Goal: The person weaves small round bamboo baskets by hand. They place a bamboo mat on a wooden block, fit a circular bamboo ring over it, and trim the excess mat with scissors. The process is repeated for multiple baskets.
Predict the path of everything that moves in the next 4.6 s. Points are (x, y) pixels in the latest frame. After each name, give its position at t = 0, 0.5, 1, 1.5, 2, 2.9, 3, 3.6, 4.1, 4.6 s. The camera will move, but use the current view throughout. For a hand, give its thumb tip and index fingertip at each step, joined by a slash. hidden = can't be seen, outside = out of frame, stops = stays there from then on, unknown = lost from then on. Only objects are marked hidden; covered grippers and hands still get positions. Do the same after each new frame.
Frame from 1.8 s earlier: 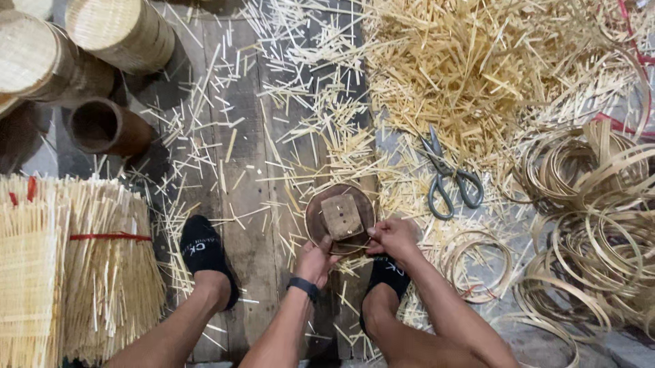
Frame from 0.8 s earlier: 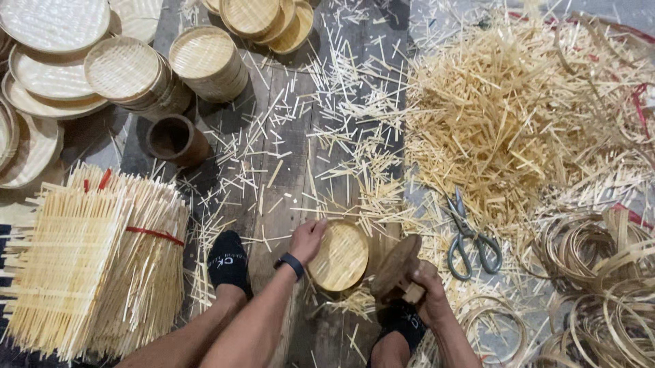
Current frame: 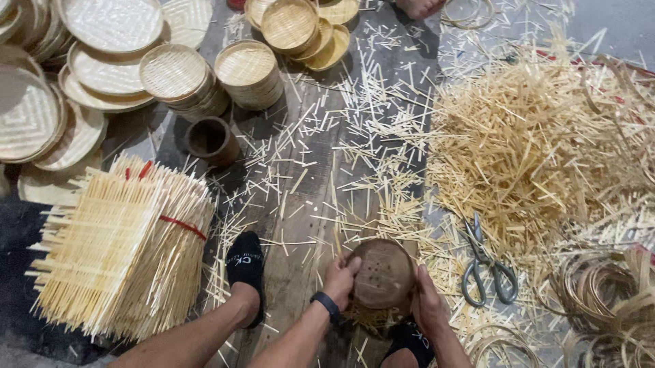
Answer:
round wooden block with handle: (382, 274) (375, 256) (375, 256) hidden hidden hidden hidden hidden hidden hidden
woven bamboo mat: (94, 250) (108, 257) (49, 240) (371, 260) (376, 265) (376, 265) (374, 263) (379, 264) (386, 263) (386, 263)
bamboo ring: hidden hidden hidden hidden hidden hidden hidden outside (530, 359) (505, 351)
left hand: (360, 260)/(360, 257) (176, 227)/(144, 213) (97, 181)/(94, 186) (372, 311)/(383, 294) (339, 257)/(335, 250) (358, 300)/(378, 272) (361, 298)/(381, 272) (364, 307)/(387, 276) (505, 361)/(522, 330) (421, 293)/(439, 295)
right hand: (416, 271)/(400, 262) (403, 275)/(397, 286) (416, 271)/(406, 277) (406, 268)/(409, 270) (409, 273)/(411, 271) (405, 273)/(407, 267) (408, 273)/(412, 269) outside outside/(554, 366) (569, 331)/(566, 306)

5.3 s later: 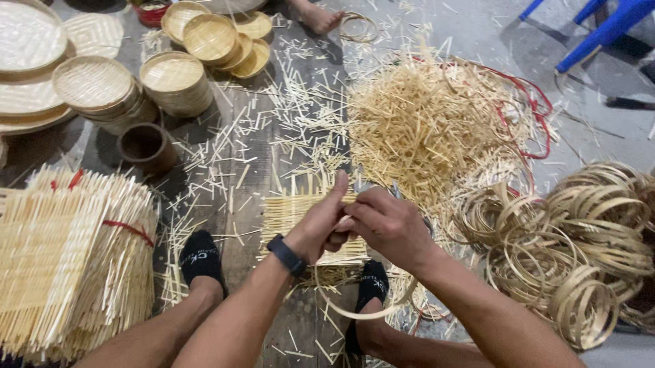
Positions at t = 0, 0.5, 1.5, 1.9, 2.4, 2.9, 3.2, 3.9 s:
woven bamboo mat: (310, 229) (310, 229) (310, 229) (310, 229) (310, 229) (310, 229) (310, 229) (313, 212)
bamboo ring: (365, 271) (355, 255) (325, 218) (314, 220) (312, 228) (312, 230) (312, 230) (319, 221)
left hand: (335, 175)/(344, 219) (318, 177)/(330, 216) (286, 188)/(285, 204) (282, 212)/(279, 210) (283, 226)/(278, 223) (282, 229)/(279, 224) (283, 227)/(278, 222) (307, 203)/(308, 199)
right hand: (347, 221)/(353, 209) (334, 217)/(343, 206) (360, 181)/(367, 199) (341, 215)/(344, 212) (340, 221)/(342, 218) (340, 220)/(342, 219) (340, 220)/(344, 219) (306, 255)/(312, 214)

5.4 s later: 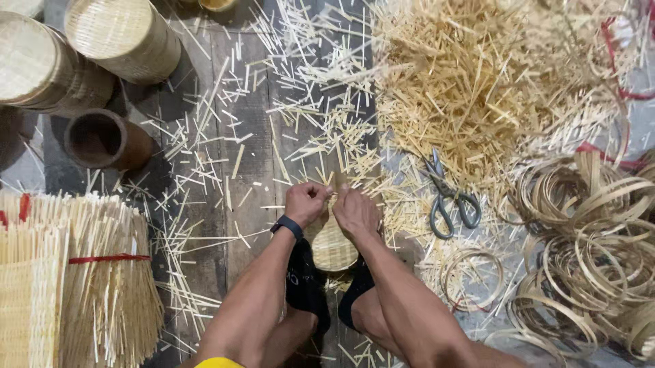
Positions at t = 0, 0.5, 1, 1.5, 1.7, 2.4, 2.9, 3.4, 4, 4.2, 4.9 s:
round wooden block with handle: hidden hidden hidden (351, 209) (332, 232) (346, 234) (343, 230) (349, 229) (352, 233) (354, 235) (342, 236)
woven bamboo mat: (334, 233) (324, 233) (330, 239) (342, 226) (344, 248) (351, 243) (346, 240) (351, 236) (355, 238) (357, 240) (348, 242)
bamboo ring: (334, 235) (328, 234) (333, 233) (332, 234) (332, 235) (341, 237) (338, 233) (346, 231) (349, 235) (349, 236) (340, 237)
metal scissors: (448, 196) (448, 196) (448, 196) (448, 196) (440, 195) (432, 239) (400, 245) (403, 230) (402, 221) (399, 222) (407, 231)
left hand: (328, 191)/(323, 196) (296, 211)/(295, 213) (303, 194)/(298, 201) (329, 230)/(336, 218) (324, 276)/(332, 255) (351, 262)/(348, 212) (351, 250)/(335, 211) (368, 247)/(350, 214) (355, 252)/(360, 218) (345, 253)/(362, 221) (365, 248)/(343, 218)
right hand: (344, 186)/(344, 209) (300, 199)/(314, 195) (313, 182)/(325, 193) (470, 223)/(477, 222) (445, 226)/(458, 216) (421, 255)/(426, 260) (390, 256)/(396, 263) (413, 244)/(427, 239) (403, 234)/(423, 222) (404, 231)/(420, 223) (411, 245)/(427, 231)

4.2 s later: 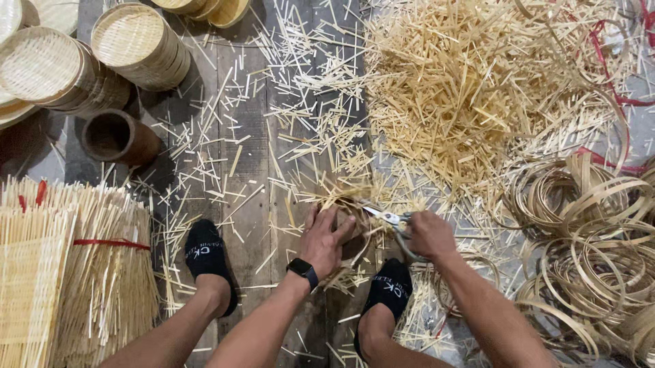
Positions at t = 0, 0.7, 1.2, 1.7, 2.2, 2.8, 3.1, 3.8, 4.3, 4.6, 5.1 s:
round wooden block with handle: (346, 228) (334, 228) (338, 231) (334, 231) (338, 229) (334, 231) (336, 230) (337, 240) (340, 248) (344, 253) (347, 252)
woven bamboo mat: (342, 226) (332, 227) (336, 230) (334, 230) (336, 229) (333, 231) (334, 230) (335, 240) (340, 242) (345, 243) (347, 228)
bamboo ring: (342, 229) (332, 229) (336, 232) (333, 232) (336, 230) (331, 231) (334, 231) (335, 240) (340, 242) (345, 243) (347, 228)
metal scissors: (394, 221) (401, 228) (397, 230) (392, 224) (384, 219) (384, 218) (379, 214) (385, 217) (433, 206) stops
left hand: (338, 246)/(354, 215) (356, 241)/(335, 211) (351, 252)/(349, 218) (350, 246)/(326, 209) (349, 254)/(343, 207) (345, 258)/(352, 217) (349, 253)/(346, 215) (335, 265)/(352, 235) (335, 216)/(331, 210) (344, 220)/(338, 212) (330, 240)/(332, 226)
right hand: (399, 229)/(416, 223) (405, 242)/(422, 229) (404, 237)/(417, 234) (395, 233)/(410, 223) (397, 230)/(410, 216) (396, 226)/(408, 217) (391, 230)/(409, 214) (394, 224)/(403, 220) (395, 231)/(401, 217) (366, 236)/(366, 231) (374, 240)/(374, 226)

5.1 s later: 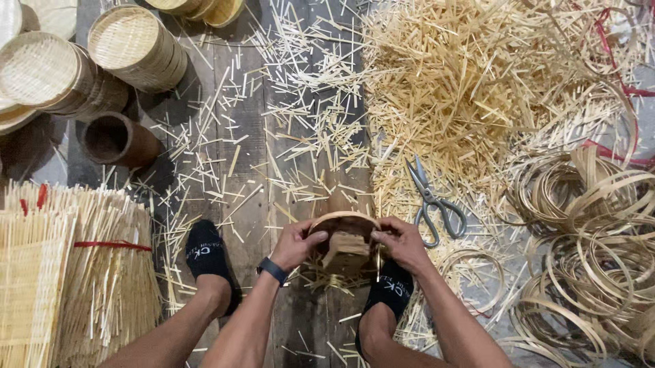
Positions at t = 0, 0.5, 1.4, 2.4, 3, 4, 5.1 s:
round wooden block with handle: (345, 246) (341, 233) (350, 234) (348, 223) (344, 191) hidden (344, 227)
woven bamboo mat: (344, 223) (341, 213) (348, 215) (346, 207) (344, 215) (340, 231) (321, 217)
bamboo ring: (344, 223) (341, 213) (348, 215) (346, 207) (344, 215) (340, 231) (321, 217)
left hand: (327, 234)/(329, 221) (327, 223)/(334, 206) (336, 225)/(338, 207) (332, 219)/(335, 202) (338, 215)/(325, 199) (336, 211)/(314, 202) (294, 199)/(301, 218)
right hand: (371, 234)/(372, 219) (349, 221)/(344, 200) (361, 221)/(357, 201) (352, 212)/(351, 195) (361, 225)/(361, 210) (340, 229)/(349, 197) (334, 242)/(354, 213)

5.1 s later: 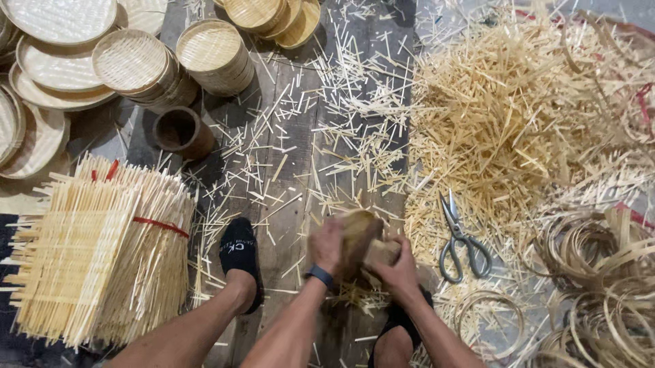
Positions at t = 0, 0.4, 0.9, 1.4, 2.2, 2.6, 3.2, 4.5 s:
round wooden block with handle: (375, 250) (416, 255) (419, 260) (360, 237) (356, 226) hidden hidden hidden
woven bamboo mat: (353, 237) (331, 247) outside stops
bamboo ring: (353, 237) (331, 247) outside stops
woven bamboo mat: (70, 264) (70, 264) (70, 264) (70, 264) outside (337, 238) (350, 233) (369, 256)
left hand: (331, 215)/(333, 235) (314, 212)/(315, 220) (325, 158)/(338, 172) (328, 228)/(320, 217) (2, 216)/outside (330, 267)/(342, 254) (318, 227)/(313, 221) (349, 225)/(329, 204)
right hand: (366, 263)/(388, 239) (421, 261)/(429, 240) (424, 265)/(429, 247) (380, 248)/(381, 256) (403, 256)/(396, 261) (403, 232)/(383, 237) (385, 239)/(388, 237) (547, 338)/(544, 334)

